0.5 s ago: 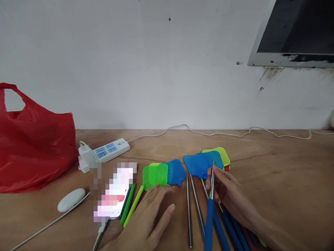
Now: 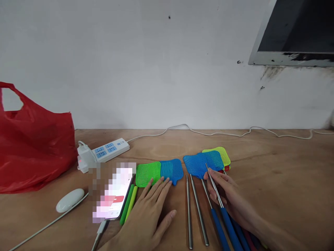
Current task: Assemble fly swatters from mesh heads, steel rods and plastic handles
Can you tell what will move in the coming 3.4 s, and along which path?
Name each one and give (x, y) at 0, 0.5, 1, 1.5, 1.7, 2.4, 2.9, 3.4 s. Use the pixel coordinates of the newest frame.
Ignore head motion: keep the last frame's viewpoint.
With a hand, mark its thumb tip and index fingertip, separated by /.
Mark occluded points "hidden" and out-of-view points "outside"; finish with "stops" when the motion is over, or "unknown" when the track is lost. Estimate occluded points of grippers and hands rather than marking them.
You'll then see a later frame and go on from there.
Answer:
blue plastic handle: (230, 229) (230, 229) (230, 229) (240, 230) (246, 237) hidden hidden hidden
steel rod: (216, 190) (214, 192) (213, 190) (215, 193) (214, 208) (194, 207) (197, 206) (199, 208)
blue mesh swatter head: (172, 171) (174, 189) (176, 204) (172, 195) (168, 187) (166, 185) (164, 184) (168, 188)
steel rod: (189, 212) (189, 212) (195, 210) stops
left hand: (174, 211)/(176, 184) (172, 214)/(179, 193) (174, 221)/(177, 189) (173, 216)/(167, 181) (171, 202)/(163, 176) (170, 204)/(157, 167) (164, 193)/(155, 167) (164, 197)/(156, 171)
right hand: (208, 168)/(205, 180) (205, 170)/(201, 183) (205, 171)/(202, 183) (204, 174)/(200, 188) (198, 191)/(194, 205) (192, 209)/(184, 218) (191, 212)/(191, 222) (192, 212)/(195, 226)

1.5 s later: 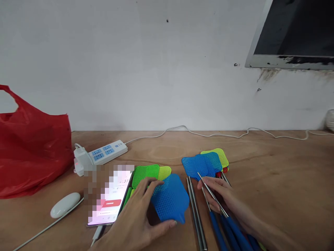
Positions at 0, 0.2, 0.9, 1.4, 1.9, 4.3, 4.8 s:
blue plastic handle: (238, 234) (244, 241) hidden hidden hidden hidden hidden
steel rod: (213, 196) (213, 212) (192, 210) (195, 209) (197, 211) (189, 199) (189, 197)
blue mesh swatter head: (170, 198) (166, 191) (164, 188) (162, 187) (166, 191) (228, 165) (226, 166)
left hand: (171, 220)/(165, 184) (169, 206)/(161, 179) (168, 208)/(155, 170) (162, 196)/(153, 169) (162, 201)/(154, 173) unknown
right hand: (202, 176)/(198, 191) (196, 194)/(192, 208) (190, 213)/(182, 222) (189, 216)/(189, 226) (191, 215)/(193, 230) (209, 177)/(210, 179) (212, 170)/(208, 175)

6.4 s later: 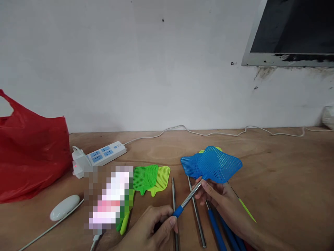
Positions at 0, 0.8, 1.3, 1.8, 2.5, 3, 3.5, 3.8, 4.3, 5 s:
blue plastic handle: (170, 220) (227, 231) (224, 244) stops
steel rod: (190, 196) (213, 198) (212, 205) stops
blue mesh swatter head: (219, 165) (191, 159) (195, 165) (195, 168) stops
lime plastic handle: (126, 215) (126, 215) (126, 215) (126, 215) (126, 215) hidden hidden hidden (158, 211) (165, 214)
steel rod: (197, 213) (197, 213) (197, 213) (197, 213) (197, 213) (197, 213) (197, 213) (201, 216) (203, 217) (205, 198)
left hand: (182, 216)/(175, 236) (170, 213)/(167, 228) (170, 217)/(170, 230) (169, 216)/(171, 227) (165, 219)/(165, 196) (153, 202)/(153, 202) (143, 197)/(148, 201) (143, 202)/(151, 204) (157, 214)/(157, 218) (169, 213)/(167, 219)
right hand: (202, 181)/(196, 183) (197, 172)/(210, 184) (204, 178)/(210, 185) (192, 196)/(194, 195) (192, 199)/(192, 200) (193, 200)/(191, 201) (191, 199)/(191, 201) (192, 196)/(196, 199) (195, 195)/(194, 193) (198, 173)/(197, 168)

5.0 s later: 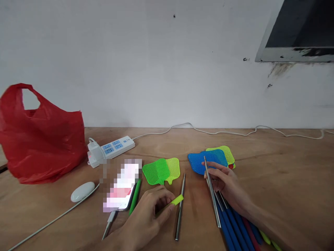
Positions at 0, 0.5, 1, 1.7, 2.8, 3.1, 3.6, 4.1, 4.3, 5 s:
lime plastic handle: (174, 203) (172, 198) (171, 201) (178, 208) (220, 224) (224, 227) (210, 215) (203, 182) (202, 179) (205, 196)
steel rod: (212, 192) (201, 174) (199, 179) (197, 188) (212, 180) (212, 182) (214, 177) (224, 165) (226, 164) (223, 170)
lime mesh swatter head: (169, 169) (169, 169) (169, 169) (169, 169) (175, 176) (177, 184) (177, 199) (176, 205) stops
steel rod: (181, 207) (181, 207) (181, 207) (181, 207) (181, 207) (186, 209) (194, 218) (196, 214) stops
left hand: (176, 204)/(174, 209) (177, 200)/(175, 203) (176, 201)/(175, 202) (186, 208)/(181, 217) (175, 206)/(182, 195) (172, 205)/(183, 196) (173, 212)/(181, 191) (177, 230)/(180, 189) (182, 241)/(181, 189) (179, 239)/(174, 195)
right hand: (206, 168)/(204, 164) (212, 164)/(213, 166) (209, 166)/(208, 169) (200, 179)/(197, 184) (208, 163)/(204, 172) (207, 164)/(202, 174) (213, 162)/(209, 172) (230, 158)/(222, 163) (234, 158)/(225, 164) (224, 158)/(221, 166)

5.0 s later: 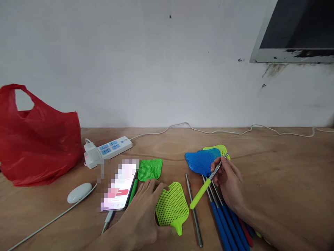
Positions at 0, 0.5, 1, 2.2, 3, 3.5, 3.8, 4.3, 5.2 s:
lime plastic handle: (200, 194) (215, 213) (246, 223) (247, 227) (247, 235) (183, 213) (174, 209) (168, 198) (163, 212)
steel rod: (218, 168) (216, 173) (209, 184) (206, 204) (206, 208) (200, 180) (196, 180) (191, 182) (186, 197)
lime mesh swatter head: (172, 205) (172, 203) (166, 186) (162, 181) (164, 182) (216, 151) (219, 154) (223, 163) (221, 171)
left hand: (176, 236)/(171, 194) (176, 235)/(172, 182) (163, 180)/(161, 170) (161, 178)/(160, 167) (164, 180)/(161, 167) (167, 180)/(166, 192) (179, 201)/(174, 217) (176, 199)/(170, 208) (183, 205)/(170, 224)
right hand: (219, 157)/(216, 165) (215, 157)/(210, 166) (200, 170)/(197, 174) (190, 204)/(194, 203) (187, 201)/(192, 200) (207, 165)/(201, 169) (210, 165)/(202, 167) (204, 171)/(202, 172) (195, 186)/(192, 188)

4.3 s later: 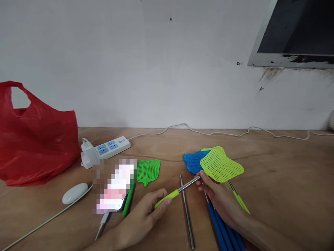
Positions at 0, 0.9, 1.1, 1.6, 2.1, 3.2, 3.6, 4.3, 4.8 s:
lime plastic handle: (166, 200) (160, 214) (161, 212) (160, 210) (160, 209) (162, 208) (163, 207) (165, 207) (217, 224)
steel rod: (189, 184) (184, 199) (186, 196) (187, 190) (185, 188) (189, 184) (189, 182) (183, 188) (212, 183)
lime mesh swatter head: (221, 165) (219, 173) (221, 169) (224, 162) (218, 159) (224, 153) (223, 153) (211, 161) (209, 147)
left hand: (173, 201)/(168, 210) (180, 207)/(167, 227) (181, 205)/(168, 224) (178, 200)/(166, 222) (179, 202)/(166, 221) (174, 203)/(170, 220) (172, 201)/(168, 218) (176, 201)/(171, 218) (178, 206)/(177, 220)
right hand: (202, 173)/(199, 173) (193, 188)/(190, 190) (196, 183)/(194, 186) (202, 175)/(200, 176) (199, 175)/(194, 172) (214, 160)/(208, 162) (212, 159)/(213, 168) (200, 172)/(191, 180) (208, 158)/(206, 167)

